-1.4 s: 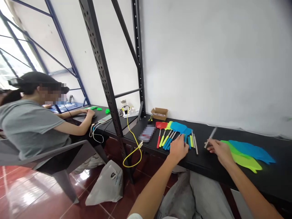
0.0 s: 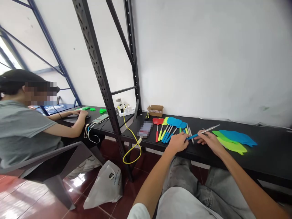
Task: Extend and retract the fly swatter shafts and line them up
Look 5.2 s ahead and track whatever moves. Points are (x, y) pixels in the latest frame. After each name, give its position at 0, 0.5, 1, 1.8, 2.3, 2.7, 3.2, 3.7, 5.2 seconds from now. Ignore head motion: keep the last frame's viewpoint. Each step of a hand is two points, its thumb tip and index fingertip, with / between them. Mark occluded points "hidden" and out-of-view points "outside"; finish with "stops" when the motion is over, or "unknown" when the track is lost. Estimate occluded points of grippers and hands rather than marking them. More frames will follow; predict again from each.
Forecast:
metal swatter shaft: (208, 130) (208, 130) (206, 131) (201, 129) (200, 129) (201, 130) stops
blue swatter head: (234, 136) (234, 136) (234, 136) (234, 136) (230, 131) (232, 127) (231, 119) (221, 125) (221, 120)
right hand: (197, 133)/(197, 133) (204, 129)/(199, 132) (202, 131)/(196, 134) (229, 129)/(231, 130) (227, 136)/(241, 132) (237, 127)/(246, 127) (244, 121)/(227, 122) (225, 125)/(217, 126) (221, 122)/(218, 121)

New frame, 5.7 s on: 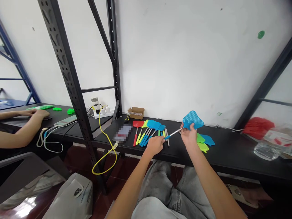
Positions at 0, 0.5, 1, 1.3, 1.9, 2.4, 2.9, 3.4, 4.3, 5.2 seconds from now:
metal swatter shaft: (176, 132) (174, 130) (173, 129) (172, 130) (165, 123) (146, 131) (152, 131) hidden hidden hidden
blue swatter handle: (166, 138) (165, 137) (165, 136) (165, 136) (159, 132) (140, 138) (148, 136) hidden hidden hidden
blue swatter head: (193, 120) (190, 116) (189, 114) (187, 115) (172, 110) (149, 123) stops
metal swatter shaft: (167, 137) (167, 137) (167, 137) (167, 137) (167, 137) (167, 137) (167, 137) (167, 137) (176, 133) (175, 132)
green swatter handle: (159, 134) (159, 134) (159, 134) (159, 134) (159, 134) (159, 134) (159, 134) (159, 134) (163, 137) (165, 137)
left hand: (164, 140)/(164, 141) (163, 140)/(163, 141) (162, 140)/(162, 140) (162, 140)/(163, 140) (157, 134)/(158, 135) (138, 136)/(137, 136) (151, 134)/(150, 132) (165, 138)/(164, 135) stops
right hand: (193, 122)/(191, 122) (190, 118)/(189, 118) (186, 117)/(185, 119) (184, 118)/(185, 120) (178, 139)/(177, 138) (178, 140)/(176, 139) (177, 139)/(175, 139) (168, 139)/(172, 139) (176, 134)/(175, 137) (175, 134)/(173, 136)

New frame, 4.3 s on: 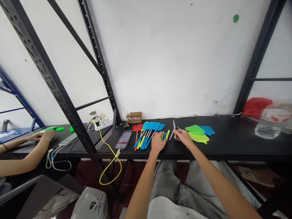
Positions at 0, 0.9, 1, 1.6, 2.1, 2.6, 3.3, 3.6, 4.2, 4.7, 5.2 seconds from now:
metal swatter shaft: (174, 130) (172, 129) (173, 128) (182, 129) (179, 128) (179, 127) (177, 129) (175, 129) (174, 131) (172, 133) (171, 133)
right hand: (174, 131)/(174, 134) (173, 131)/(172, 134) (174, 131)/(173, 133) (175, 130)/(174, 131) (175, 130)/(174, 133) (174, 130)/(172, 132) (180, 126)/(177, 129) (173, 131)/(172, 135) (178, 128)/(177, 130) (175, 130)/(177, 134) (174, 130)/(172, 131)

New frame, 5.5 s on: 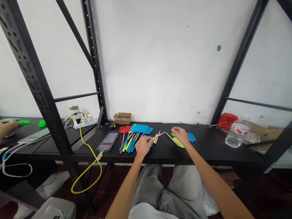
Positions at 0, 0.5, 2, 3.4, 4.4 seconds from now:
right hand: (172, 130)/(172, 130) (175, 138)/(183, 127) (172, 135)/(174, 136) (170, 136)/(169, 139) (169, 136)/(171, 144)

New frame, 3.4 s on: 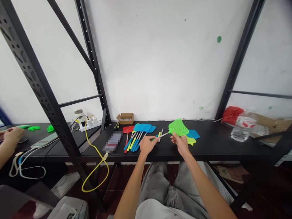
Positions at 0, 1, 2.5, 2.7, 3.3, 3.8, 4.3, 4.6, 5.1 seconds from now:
metal swatter shaft: (163, 135) (163, 135) (162, 135) (163, 134) (146, 127) (145, 134) stops
green swatter handle: (153, 139) (153, 140) (152, 140) (154, 139) (142, 136) (141, 139) (140, 143) stops
green swatter head: (178, 128) (177, 128) (176, 127) (177, 126) (151, 117) (150, 126) stops
metal swatter shaft: (162, 133) (162, 133) (162, 133) (162, 133) (162, 133) (162, 133) (162, 133) (164, 135) (171, 128)
left hand: (158, 138)/(157, 139) (158, 138)/(157, 139) (157, 138)/(156, 139) (157, 139)/(158, 137) (146, 139)/(146, 133) (153, 139)/(152, 135) (155, 141)/(155, 135) (153, 139)/(153, 133) (154, 141)/(156, 138)
right hand: (173, 133)/(172, 136) (171, 133)/(174, 141) (170, 134)/(174, 142) (168, 134)/(167, 138) (167, 136)/(165, 137) (166, 136)/(165, 138) (160, 139)/(164, 142) (163, 136)/(165, 140) (169, 130)/(169, 132)

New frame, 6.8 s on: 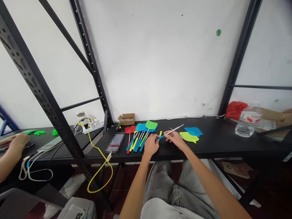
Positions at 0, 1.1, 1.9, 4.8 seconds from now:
metal swatter shaft: (174, 130) (170, 132) (168, 135) (169, 135)
left hand: (157, 141)/(160, 138) (157, 134)/(158, 138) (161, 136)/(161, 140) (162, 138)/(162, 140)
right hand: (165, 133)/(164, 133) (172, 128)/(171, 131) (171, 130)/(172, 135) (192, 150)/(195, 156)

